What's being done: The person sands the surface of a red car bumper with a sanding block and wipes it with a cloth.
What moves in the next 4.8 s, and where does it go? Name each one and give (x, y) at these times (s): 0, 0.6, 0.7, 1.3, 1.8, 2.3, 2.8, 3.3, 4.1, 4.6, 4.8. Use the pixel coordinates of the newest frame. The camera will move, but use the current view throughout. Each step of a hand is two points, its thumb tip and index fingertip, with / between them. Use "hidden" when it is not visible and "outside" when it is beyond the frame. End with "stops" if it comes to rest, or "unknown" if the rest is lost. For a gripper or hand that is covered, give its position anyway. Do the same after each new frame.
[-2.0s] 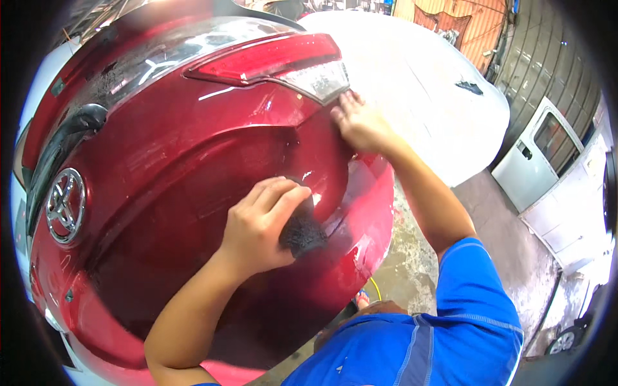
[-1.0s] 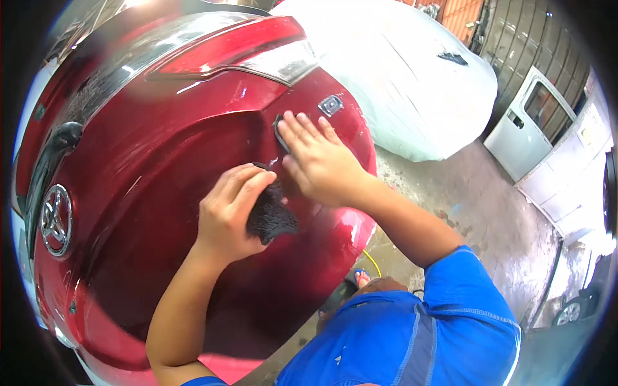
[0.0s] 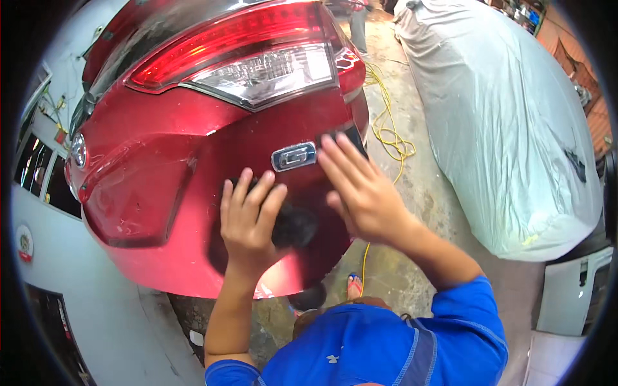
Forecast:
black cloth: (290, 222) (247, 220) (240, 206) (207, 233) (190, 242) (185, 250) (185, 247) (208, 212) (423, 259) (325, 322) (331, 341)
sanding block with dark sandpaper: (346, 145) (355, 147) (354, 115) (306, 107) (271, 120) (322, 110) (325, 108) (315, 103) hidden hidden hidden
left hand: (299, 219)/(285, 183) (258, 210)/(228, 185) (242, 198)/(217, 174) (214, 221)/(179, 207) (204, 238)/(167, 222) (194, 241)/(164, 230) (195, 240)/(164, 229) (219, 210)/(180, 185) (402, 260)/(427, 234) (376, 145)/(375, 85) (332, 162)/(330, 100)
right hand: (332, 186)/(327, 145) (336, 184)/(336, 144) (333, 153)/(335, 117) (331, 151)/(284, 132) (319, 158)/(276, 144) (351, 157)/(303, 143) (352, 155)/(308, 138) (349, 149)/(314, 116) (430, 259)/(415, 235) (340, 321)/(335, 299) (342, 341)/(337, 322)

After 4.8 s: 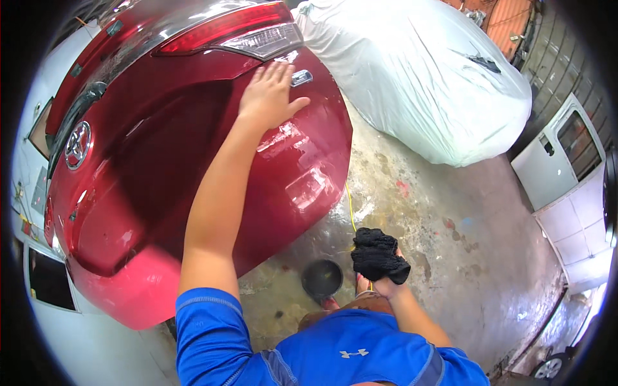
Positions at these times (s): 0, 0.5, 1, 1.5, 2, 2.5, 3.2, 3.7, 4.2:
black cloth: (379, 256) (398, 263) (309, 200) (178, 289) (202, 185) (169, 180) (276, 282) (263, 326) (203, 360)
sanding block with dark sandpaper: hidden hidden hidden (251, 96) (345, 106) (290, 128) (307, 238) (283, 285) (218, 337)
left hand: (304, 101)/(288, 64) (288, 121)/(246, 89) (318, 209)/(304, 188) (188, 275)/(179, 272) (213, 180)/(186, 164) (179, 171)/(160, 163) (282, 248)/(277, 234) (266, 298)/(263, 290) (203, 339)/(208, 340)
right hand: (387, 248)/(371, 235) (419, 249)/(395, 240) (327, 191)/(310, 180) (249, 113)/(244, 88) (342, 108)/(355, 95) (266, 161)/(273, 135) (307, 234)/(293, 217) (283, 281)/(273, 274) (217, 335)/(221, 327)

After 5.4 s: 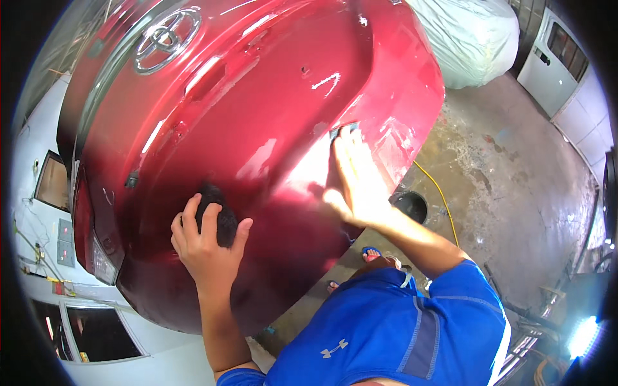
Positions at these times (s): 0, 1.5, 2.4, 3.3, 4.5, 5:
black cloth: (218, 218) (146, 276) (262, 151) (246, 371) (446, 268) (455, 265)
sanding block with dark sandpaper: (345, 136) (309, 133) (342, 100) (260, 147) (214, 187) (208, 196)
left hand: (243, 219)/(215, 208) (154, 266)/(138, 271) (259, 148)/(250, 128) (233, 363)/(238, 368) (435, 270)/(442, 273) (447, 277)/(455, 275)
right hand: (330, 183)/(348, 132) (313, 164)/(299, 141) (354, 124)/(335, 103) (313, 172)/(268, 169) (265, 178)/(226, 192) (256, 187)/(219, 201)

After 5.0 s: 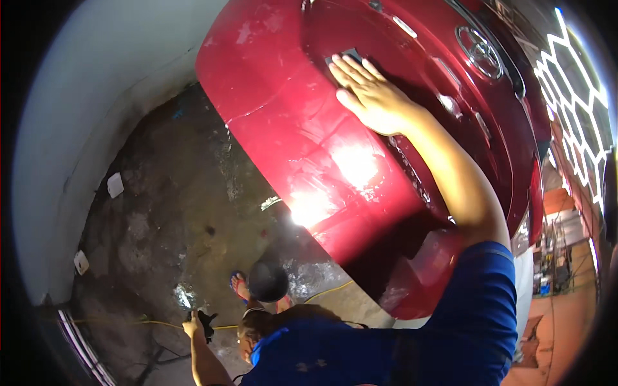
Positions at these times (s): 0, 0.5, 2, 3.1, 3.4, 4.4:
black cloth: (204, 323) (197, 305) (212, 282) (211, 299) (221, 299) (227, 300)
sanding block with dark sandpaper: (348, 64) (389, 115) (414, 95) (367, 99) (344, 158) (323, 112)
left hand: (193, 312)/(193, 321) (192, 288)/(189, 298) (213, 268)/(208, 275) (203, 285)/(199, 297) (214, 287)/(208, 297) (221, 288)/(219, 296)
right hand: (346, 106)/(338, 74) (382, 144)/(378, 109) (404, 136)/(406, 105) (371, 147)/(358, 107) (337, 207)/(327, 166) (331, 156)/(318, 122)

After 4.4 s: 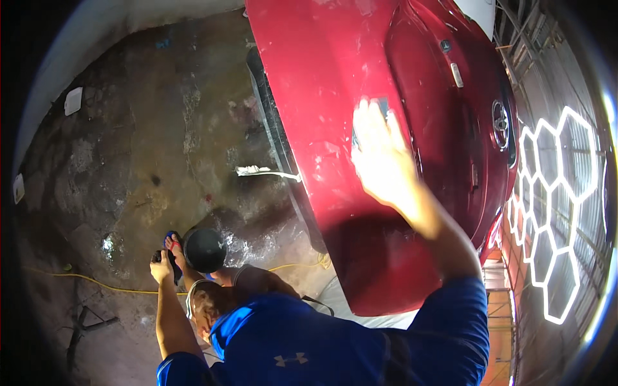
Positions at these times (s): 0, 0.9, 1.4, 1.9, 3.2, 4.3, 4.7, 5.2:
black cloth: (166, 262) (171, 263) (171, 260) (243, 222) hidden (152, 270) (155, 246) (375, 209)
sanding block with dark sandpaper: (373, 116) (379, 160) (364, 108) (335, 185) (338, 297) (380, 229) (349, 140) (370, 276)
left hand: (164, 248)/(157, 256) (169, 247)/(163, 256) (168, 243)/(162, 254) (249, 225)/(252, 216) (332, 293)/(322, 287) (131, 257)/(140, 260) (138, 225)/(152, 225) (379, 244)/(383, 229)
right hand: (360, 157)/(363, 122) (360, 185)/(366, 148) (346, 137)/(354, 102) (359, 171)/(349, 155) (344, 310)/(334, 308) (349, 246)/(371, 208) (330, 189)/(347, 140) (342, 293)/(366, 271)

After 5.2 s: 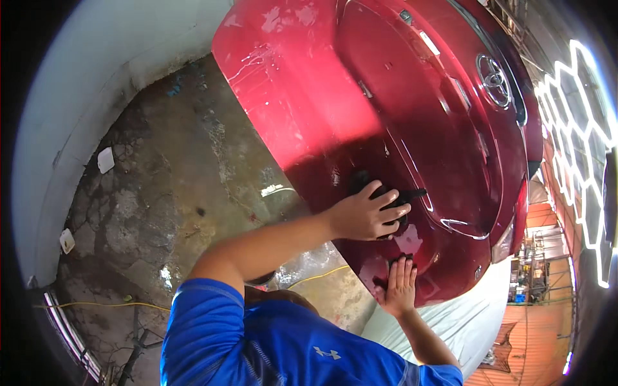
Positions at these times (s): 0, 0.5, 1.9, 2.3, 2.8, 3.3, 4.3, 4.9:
black cloth: (379, 201) (205, 134) (191, 292) (189, 292) (195, 296) (196, 292) (219, 271) (216, 285)
sanding block with dark sandpaper: (401, 266) (328, 52) (295, 89) (311, 50) (314, 91) (347, 167) (351, 108) (347, 176)
left hand: (390, 235)/(390, 219) (211, 136)/(197, 139) (183, 275)/(188, 285) (183, 278)/(186, 285) (186, 280)/(191, 288) (185, 274)/(188, 285) (202, 261)/(209, 266) (201, 273)/(205, 280)
right hand: (375, 287)/(395, 262) (314, 108)/(316, 68) (287, 126)/(295, 87) (300, 93)/(310, 59) (304, 140)/(315, 98) (326, 196)/(340, 150) (342, 168)/(346, 124) (327, 212)/(338, 164)

